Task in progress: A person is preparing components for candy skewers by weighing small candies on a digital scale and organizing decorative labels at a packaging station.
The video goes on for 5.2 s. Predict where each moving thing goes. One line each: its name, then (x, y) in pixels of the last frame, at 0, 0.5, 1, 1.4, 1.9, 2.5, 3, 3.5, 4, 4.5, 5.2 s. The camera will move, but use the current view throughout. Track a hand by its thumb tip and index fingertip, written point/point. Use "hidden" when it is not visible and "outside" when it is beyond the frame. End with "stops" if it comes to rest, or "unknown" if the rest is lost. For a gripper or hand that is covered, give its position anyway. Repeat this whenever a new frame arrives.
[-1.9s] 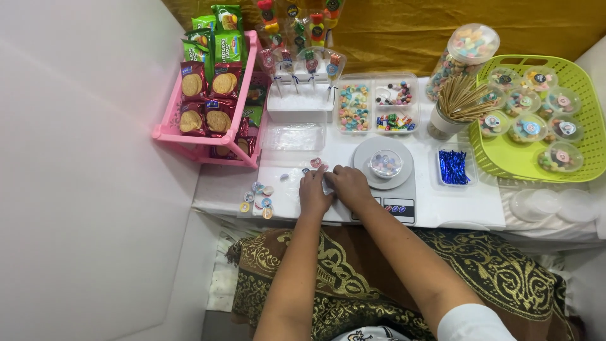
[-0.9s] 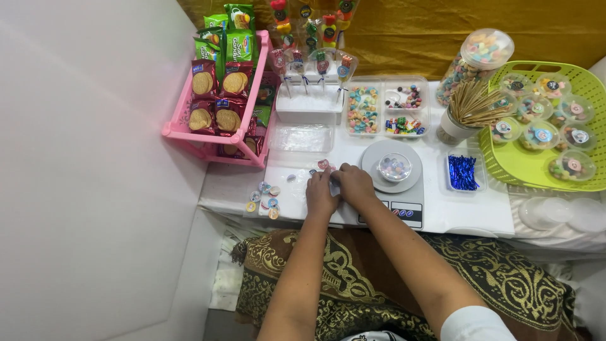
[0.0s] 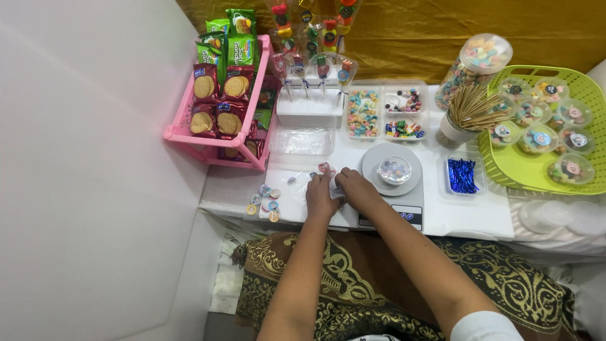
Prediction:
round blue sticker label: (336, 187) (371, 195) (389, 193) (393, 171) (393, 168) stops
left hand: (343, 201)/(328, 171) (337, 187)/(336, 172) (388, 191)/(386, 191) (390, 168)/(388, 167) (387, 167)/(386, 167) (382, 166)/(388, 161) (399, 180)/(390, 161) (404, 183)/(388, 162) (399, 179)/(385, 161) (366, 172)/(359, 164) (359, 180)/(350, 165)
right hand: (347, 197)/(339, 185) (379, 194)/(378, 192) (397, 195)/(396, 192) (403, 172)/(403, 170) (403, 168)/(402, 166) (412, 167)/(400, 162) (414, 170)/(399, 168) (418, 174)/(398, 169) (426, 178)/(405, 168) (429, 171)/(429, 162) (408, 167)/(409, 166)

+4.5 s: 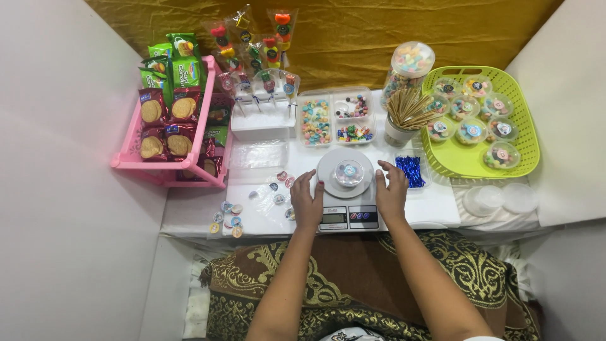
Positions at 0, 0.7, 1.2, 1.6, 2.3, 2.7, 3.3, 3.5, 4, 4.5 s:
left hand: (320, 180)/(315, 172) (317, 188)/(308, 174) (319, 192)/(321, 178) stops
right hand: (380, 172)/(379, 164) (361, 170)/(364, 169) (355, 214)/(373, 177) (355, 214)/(373, 178) (354, 215)/(372, 179) (353, 215)/(373, 178) (353, 215)/(369, 178) (354, 216)/(370, 179) (362, 201)/(370, 180) (357, 177)/(363, 168)

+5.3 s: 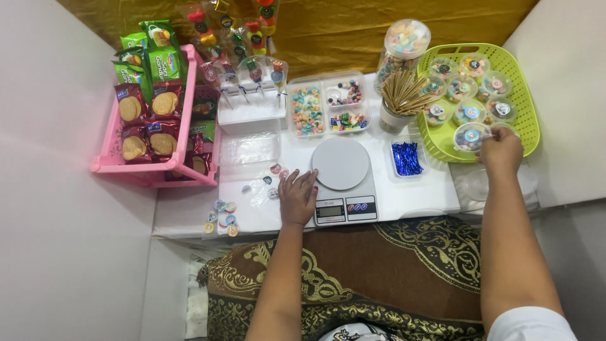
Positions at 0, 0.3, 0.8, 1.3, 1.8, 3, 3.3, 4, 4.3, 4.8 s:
clear plastic cup with hinged lid: (482, 184) (482, 184) (482, 184) (482, 184) (490, 184) (341, 170) (336, 166) (332, 162) (340, 165) (341, 168)
left hand: (314, 188)/(317, 171) (315, 187)/(317, 171) (316, 188)/(317, 171) (315, 189)/(317, 172) (314, 189)/(317, 173) (326, 190)/(311, 168) stops
right hand: (491, 141)/(485, 132) (487, 138)/(484, 131) (480, 148)/(473, 139) (515, 176)/(522, 164) (485, 186)/(505, 162) (364, 173)/(359, 156) (349, 169)/(358, 153) (327, 163)/(326, 155) (344, 181)/(342, 168) (359, 125)/(355, 114)

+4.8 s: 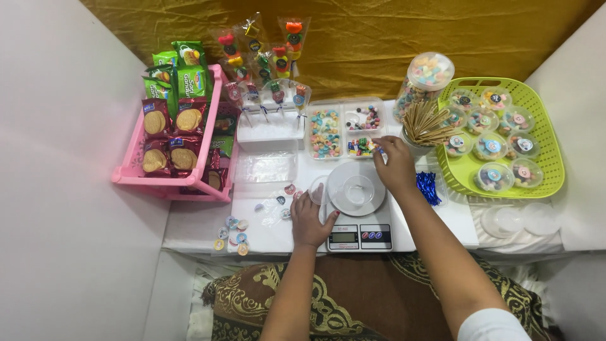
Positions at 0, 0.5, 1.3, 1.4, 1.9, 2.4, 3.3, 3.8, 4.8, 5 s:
clear plastic spoon: hidden hidden (343, 131) (340, 132) (342, 134) (342, 133) (349, 132) (348, 135) (349, 143) (354, 145)
right hand: (376, 151)/(373, 140) (373, 135)/(374, 131) (350, 132)/(347, 129) (348, 135)/(344, 132) (355, 136)/(350, 134) (353, 134)/(348, 133) (363, 129)/(357, 129) (362, 132)/(356, 133) (367, 140)/(361, 139) (378, 141)/(373, 139)

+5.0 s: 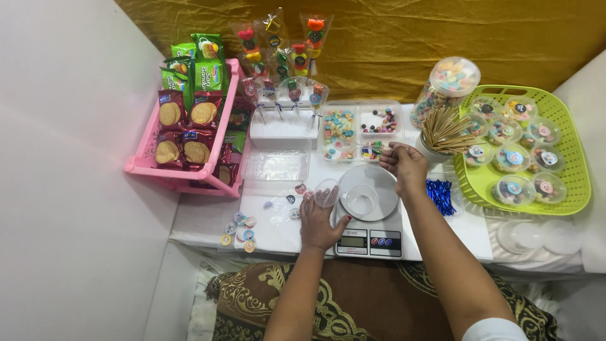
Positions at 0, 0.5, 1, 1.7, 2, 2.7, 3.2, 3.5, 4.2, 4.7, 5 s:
clear plastic cup with hinged lid: (359, 200) (361, 199) (361, 190) (360, 189) (360, 189) (360, 189) (360, 189) (360, 189) (360, 192) (349, 175) (364, 189)
clear plastic spoon: (369, 150) (397, 184) (385, 188) (364, 138) (360, 143) (359, 146) (361, 149) (371, 154) (381, 183) (367, 164) (377, 174)
small pink candy: hidden (365, 188) (353, 191) (352, 191) (352, 191) (352, 191) (352, 191) (352, 191) (352, 191) (337, 174) (358, 186)
small teal and white candy: hidden hidden hidden hidden hidden hidden hidden (345, 156) (357, 199) stops
right hand: (395, 147)/(390, 145) (431, 177)/(424, 176) (408, 189)/(402, 186) (375, 139)/(370, 138) (375, 141)/(369, 139) (376, 141)/(370, 139) (379, 148)/(373, 145) (399, 149)/(392, 147) (404, 174)/(398, 174) (389, 153)/(381, 154) (388, 162)/(384, 165)

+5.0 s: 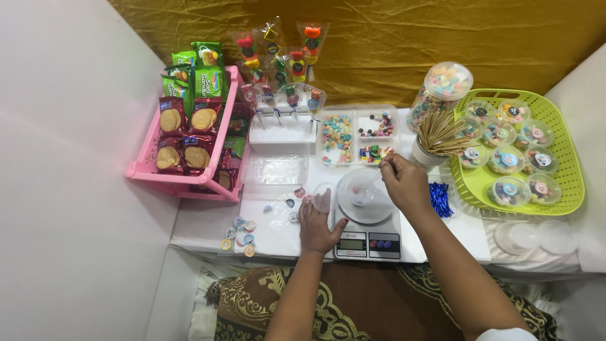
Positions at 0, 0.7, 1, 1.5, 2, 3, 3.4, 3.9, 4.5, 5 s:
clear plastic cup with hinged lid: (362, 191) (368, 201) stops
clear plastic spoon: (374, 176) (364, 140) (353, 141) (356, 151) (379, 160) (386, 197) (390, 193) (349, 140) stops
small pink candy: (356, 189) (365, 199) (360, 201) stops
small teal and white candy: (358, 203) (366, 212) stops
small turquoise candy: hidden hidden hidden hidden (355, 163) (365, 207) (361, 213) stops
right hand: (385, 164)/(381, 167) (383, 145)/(376, 142) (363, 141)/(357, 139) (374, 145)/(367, 144) (408, 151)/(400, 151) (407, 187)/(400, 190) (416, 183)/(407, 186) (358, 143)/(352, 141) (364, 140)/(357, 140) (363, 139)/(356, 140)

